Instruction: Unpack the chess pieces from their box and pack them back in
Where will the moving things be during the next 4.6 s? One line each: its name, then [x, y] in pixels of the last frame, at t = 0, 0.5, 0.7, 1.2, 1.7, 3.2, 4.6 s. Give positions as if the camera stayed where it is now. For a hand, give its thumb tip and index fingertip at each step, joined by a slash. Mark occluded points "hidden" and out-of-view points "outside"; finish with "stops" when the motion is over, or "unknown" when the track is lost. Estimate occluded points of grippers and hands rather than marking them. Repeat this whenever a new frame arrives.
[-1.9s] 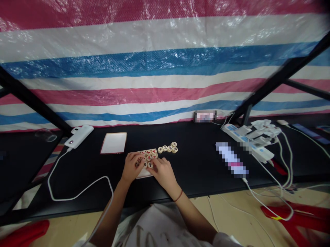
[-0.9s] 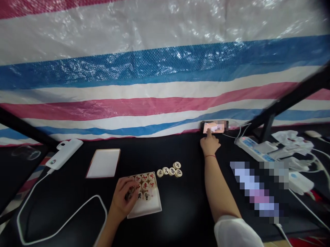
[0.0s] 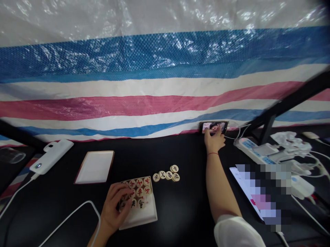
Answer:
round wooden chess piece: [174, 169] [174, 169] [174, 169] hidden hidden [170, 194] hidden
left hand: [128, 197]/[131, 192] [128, 197]/[131, 192] [128, 198]/[131, 192] [128, 198]/[131, 194] [128, 198]/[131, 194] [151, 210]/[150, 208] [142, 215]/[151, 205]
right hand: [206, 129]/[219, 127] [207, 131]/[213, 129] [202, 135]/[202, 134] [159, 185]/[151, 172] [183, 173]/[168, 171] [168, 204]/[168, 190] [208, 147]/[210, 141]

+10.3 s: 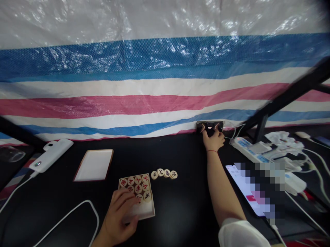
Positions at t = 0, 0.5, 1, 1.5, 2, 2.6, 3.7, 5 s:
round wooden chess piece: [154, 175] [154, 175] [154, 175] [154, 175] [154, 175] [153, 178] [147, 198] [122, 215]
left hand: [134, 212]/[139, 200] [134, 212]/[139, 201] [134, 212]/[139, 200] [133, 212]/[139, 201] [133, 212]/[139, 201] [129, 208]/[134, 200] [121, 223]/[125, 220] [121, 221]/[118, 217]
right hand: [203, 131]/[213, 129] [204, 132]/[213, 129] [204, 131]/[214, 129] [203, 132]/[213, 129] [208, 130]/[214, 128] [156, 184]/[146, 175] [143, 204]/[144, 194] [124, 220]/[123, 223]

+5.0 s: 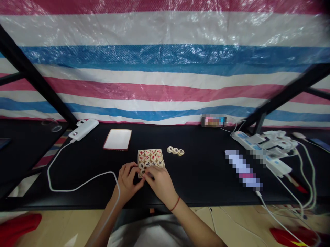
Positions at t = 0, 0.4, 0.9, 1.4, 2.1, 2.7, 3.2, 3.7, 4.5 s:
round wooden chess piece: [170, 150] [170, 150] [155, 166] [164, 161] [156, 171] [156, 174] [151, 173] hidden hidden
round wooden chess piece: [175, 150] [175, 150] [175, 150] [175, 150] [175, 150] [175, 150] [175, 150] [175, 150] [160, 166]
left hand: [141, 176]/[139, 173] [146, 179]/[148, 170] [149, 174]/[151, 162] [146, 174]/[147, 173] [147, 177]/[149, 173] [146, 176]/[149, 176] [145, 176]/[147, 173] [150, 178]/[154, 169] [157, 172]/[160, 164]
right hand: [144, 174]/[143, 176] [170, 153]/[166, 146] [157, 167]/[155, 160] [161, 166]/[160, 160] [151, 174]/[155, 171] [157, 176]/[152, 171] [154, 172]/[153, 173] [166, 160]/[164, 158] [157, 169]/[158, 163]

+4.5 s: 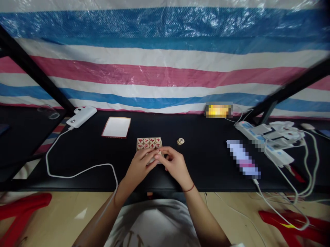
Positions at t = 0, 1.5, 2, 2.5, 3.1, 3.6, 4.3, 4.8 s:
round wooden chess piece: [159, 154] [158, 158] [153, 159] stops
round wooden chess piece: [181, 141] [181, 141] [180, 141] [175, 148] [174, 152] [171, 154] [160, 158] [160, 157]
left hand: [156, 159]/[159, 151] [152, 163]/[154, 160] unknown
right hand: [156, 156]/[157, 151] [157, 161]/[158, 160] [174, 147]/[175, 141] [172, 148]/[173, 143] [172, 151]/[172, 149] [167, 154]/[171, 150] [160, 161]/[160, 160] [163, 161]/[164, 157]

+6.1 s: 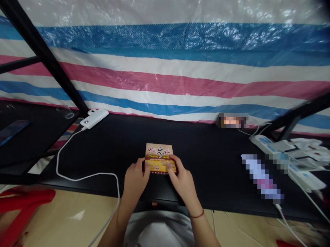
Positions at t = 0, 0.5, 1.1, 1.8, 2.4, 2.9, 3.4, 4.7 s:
yellow printed box lid: [160, 158] [160, 142] [160, 143] [160, 143] [160, 143] [160, 143] [160, 143] [151, 132]
left hand: [146, 164]/[145, 161] [148, 149]/[147, 148] [140, 129]/[141, 134] [145, 132]/[144, 137] [145, 132]/[144, 137] [145, 132]/[144, 137] [145, 132]/[144, 138] [154, 137]/[148, 125]
right hand: [169, 165]/[169, 156] [167, 150]/[169, 145] [178, 135]/[178, 140] [177, 136]/[178, 142] [177, 136]/[178, 143] [177, 136]/[178, 143] [177, 136]/[178, 143] [157, 134]/[153, 131]

